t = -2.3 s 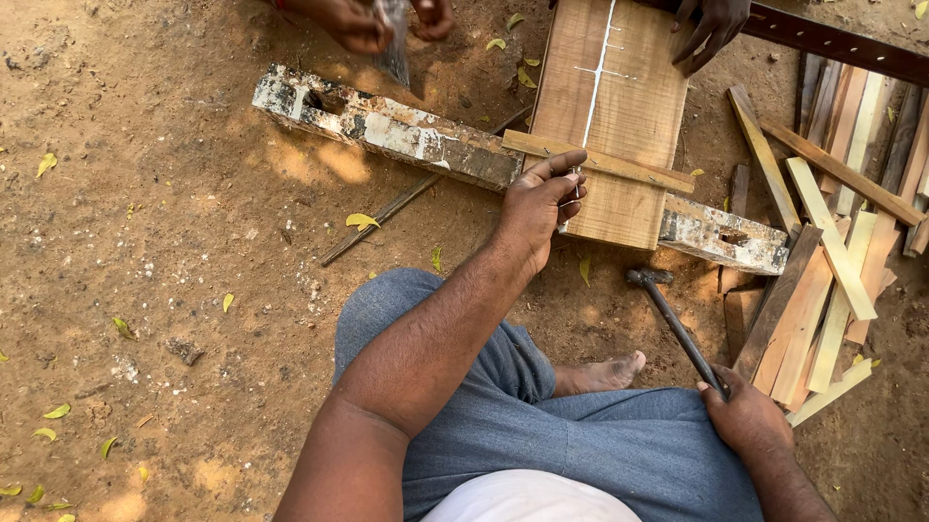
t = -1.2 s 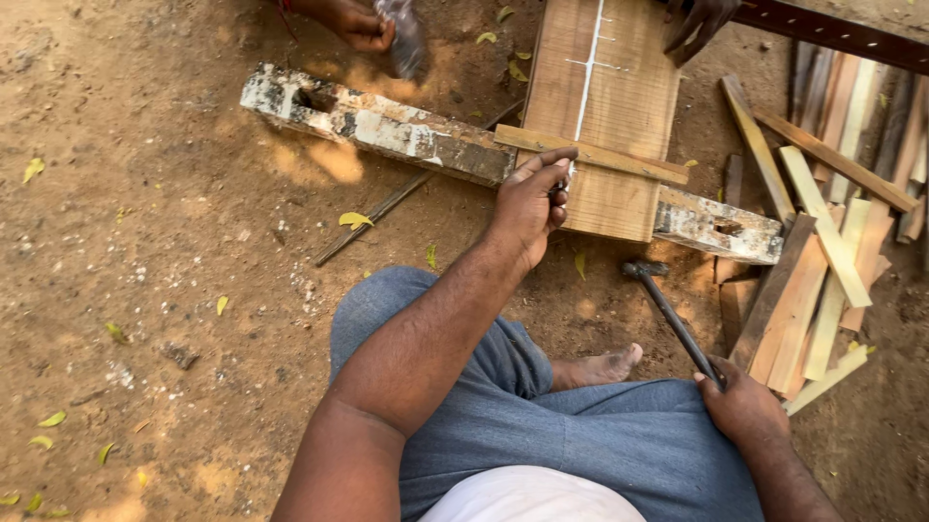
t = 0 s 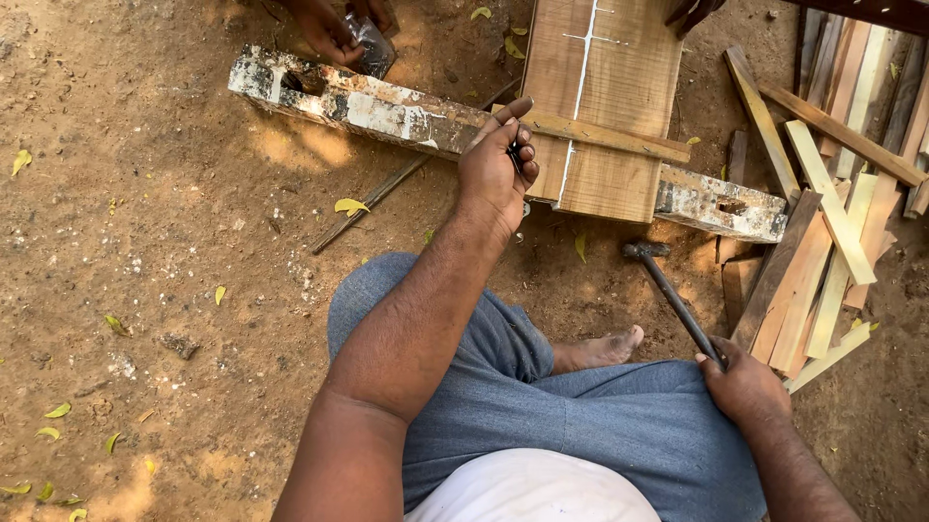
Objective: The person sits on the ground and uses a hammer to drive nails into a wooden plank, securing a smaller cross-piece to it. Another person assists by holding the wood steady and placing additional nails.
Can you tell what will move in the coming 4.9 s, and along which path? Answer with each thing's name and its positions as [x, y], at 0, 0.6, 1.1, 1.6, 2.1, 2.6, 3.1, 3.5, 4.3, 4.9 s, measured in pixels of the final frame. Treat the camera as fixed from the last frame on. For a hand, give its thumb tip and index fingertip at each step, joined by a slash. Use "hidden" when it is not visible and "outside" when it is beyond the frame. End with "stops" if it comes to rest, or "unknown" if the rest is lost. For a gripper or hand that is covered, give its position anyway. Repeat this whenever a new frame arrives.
left hand: [512, 128]/[527, 103] [512, 131]/[529, 106] [543, 180]/[549, 165] [538, 214]/[530, 216] stops

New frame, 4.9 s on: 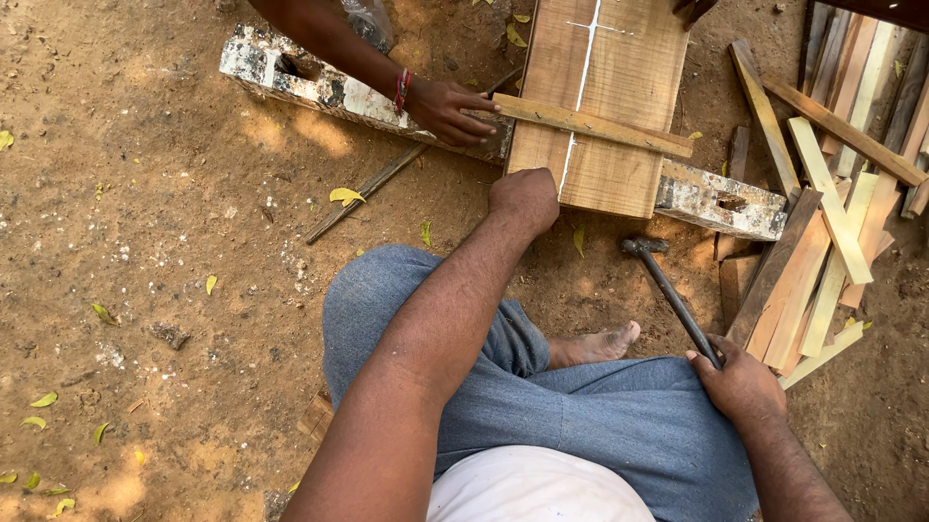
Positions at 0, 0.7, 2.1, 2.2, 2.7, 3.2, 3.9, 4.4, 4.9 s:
wide glued wooden plank: [599, 99] [604, 95] [605, 96] [604, 96] [598, 79] [493, 48] [571, 23] [737, 66] [737, 66]
bunch of small dark nails: hidden hidden hidden hidden hidden [381, 84] [464, 80] hidden hidden
left hand: [543, 207]/[534, 205] [542, 207]/[533, 205] [542, 208]/[534, 205] [542, 209]/[533, 206] [509, 72]/[529, 46] [357, 35]/[362, 3] [445, 70]/[464, 29] [473, 74]/[496, 39] [577, 160]/[595, 156]

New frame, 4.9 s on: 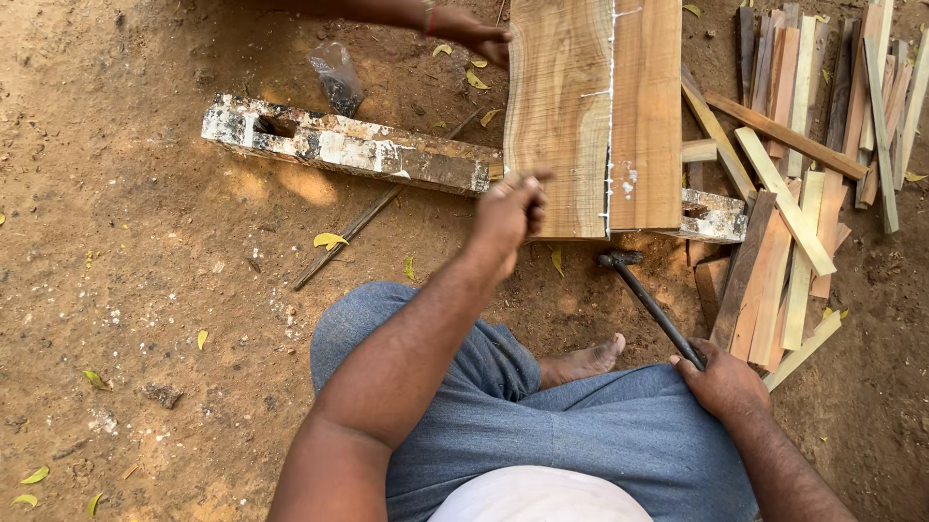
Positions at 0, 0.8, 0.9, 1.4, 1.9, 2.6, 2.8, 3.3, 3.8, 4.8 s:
wide glued wooden plank: [595, 113] [580, 116] [574, 117] [524, 113] [513, 116] [512, 95] [517, 79] [514, 109] stops
left hand: [535, 186]/[551, 181] [542, 218]/[538, 235] [529, 217]/[531, 234] [473, 199]/[483, 221] [465, 196]/[479, 222] [454, 200]/[465, 213] [479, 180]/[494, 185] [552, 213]/[561, 222] [556, 220]/[562, 228] [543, 208]/[546, 212]

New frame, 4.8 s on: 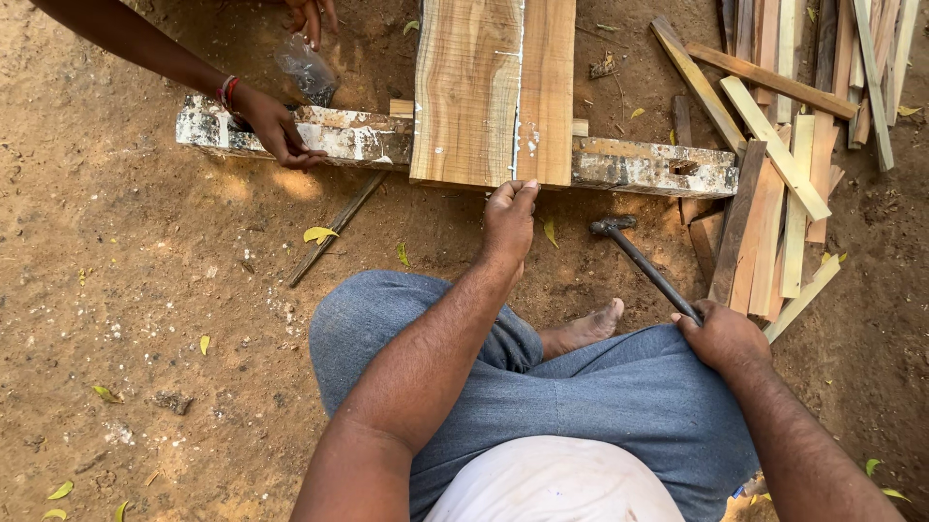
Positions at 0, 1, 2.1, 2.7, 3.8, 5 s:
wide glued wooden plank: [495, 84] [504, 97] [502, 98] [507, 63] stops
pale yellow wooden strip: [775, 148] [775, 148] [775, 148] [775, 148] [775, 148] [804, 115]
left hand: [531, 184]/[536, 189] [515, 184]/[517, 181] [526, 197]/[541, 191] [532, 205]/[545, 194] [543, 209]/[544, 195] [555, 210]/[563, 212]
right hand: [674, 319]/[694, 310] [671, 314]/[687, 305] [657, 314]/[678, 300] [655, 314]/[676, 301] [654, 313]/[673, 303] [802, 201]/[847, 177]

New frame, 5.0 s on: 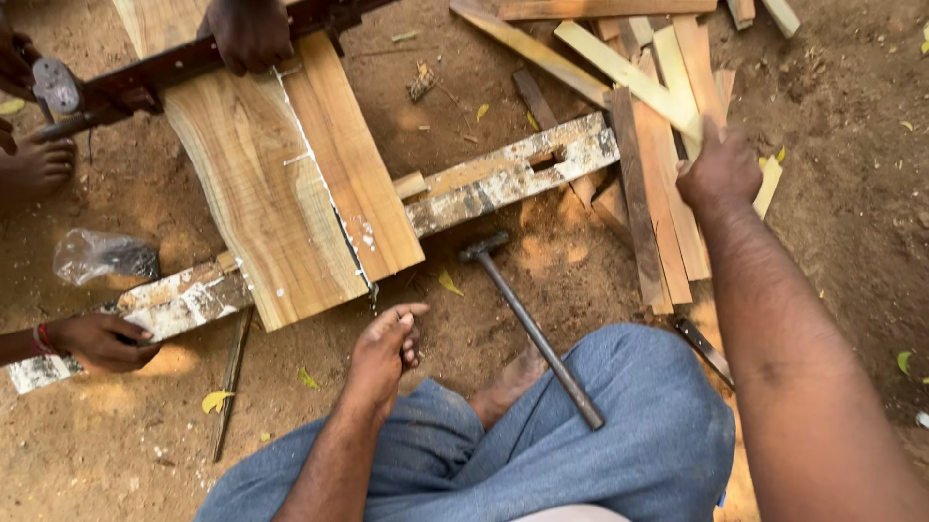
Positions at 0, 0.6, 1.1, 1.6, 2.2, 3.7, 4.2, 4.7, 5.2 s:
metal hammer: [533, 331] [533, 331] [533, 331] [510, 330] [514, 333] [522, 331] stops
pale yellow wooden strip: [633, 81] [519, 173] [321, 226] [288, 233] stops
left hand: [411, 316]/[426, 308] [414, 315]/[416, 294] [424, 311]/[430, 297] [427, 293]/[434, 278] [415, 309]/[420, 298] [396, 306]/[410, 302] [405, 312]/[411, 309] [405, 309]/[416, 302] [408, 309]/[417, 301]
right hand: [685, 159]/[719, 115] [637, 219]/[616, 217] [441, 190]/[449, 175] [562, 387]/[553, 331] [572, 379]/[593, 341] [575, 372]/[595, 335] stops

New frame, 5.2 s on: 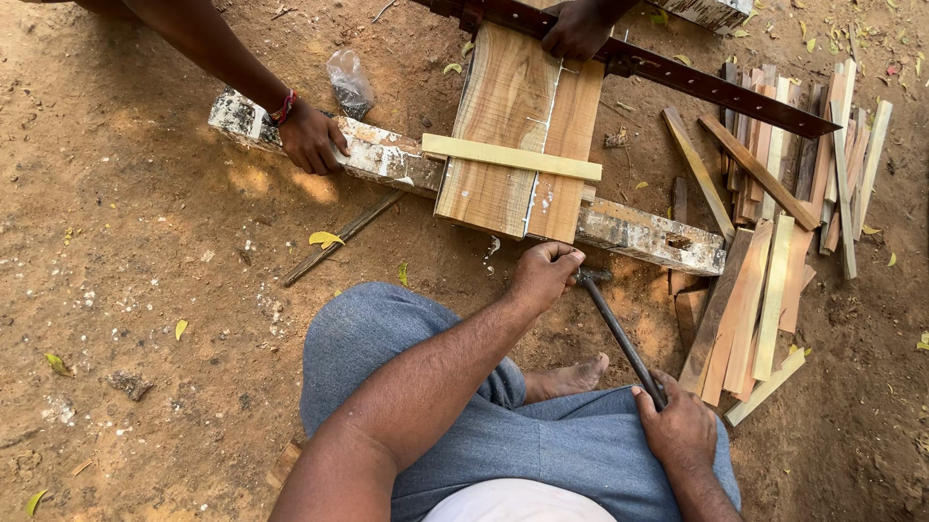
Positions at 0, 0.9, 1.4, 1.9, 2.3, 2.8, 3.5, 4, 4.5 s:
metal hammer: [617, 334] [616, 333] [616, 333] [617, 332] [615, 333] [614, 335] [596, 340] [604, 309] [590, 289]
pale yellow wooden strip: [511, 157] [511, 157] [511, 157] [511, 157] [511, 157] [511, 157] [511, 157] [492, 182] [494, 184]
left hand: [577, 258]/[577, 260] [575, 258]/[576, 261] [575, 257]/[576, 262] [573, 258]/[575, 262] [567, 259]/[572, 256] [567, 268]/[569, 253] [529, 223]/[529, 210] [535, 160]/[533, 162] [538, 192]/[532, 189]
right hand: [636, 391]/[657, 376] [633, 391]/[657, 377] [634, 392]/[657, 377] [632, 391]/[654, 377] [631, 392]/[653, 377] [630, 392]/[653, 378] [588, 353]/[595, 335] [591, 346]/[587, 332] [589, 327]/[580, 319]

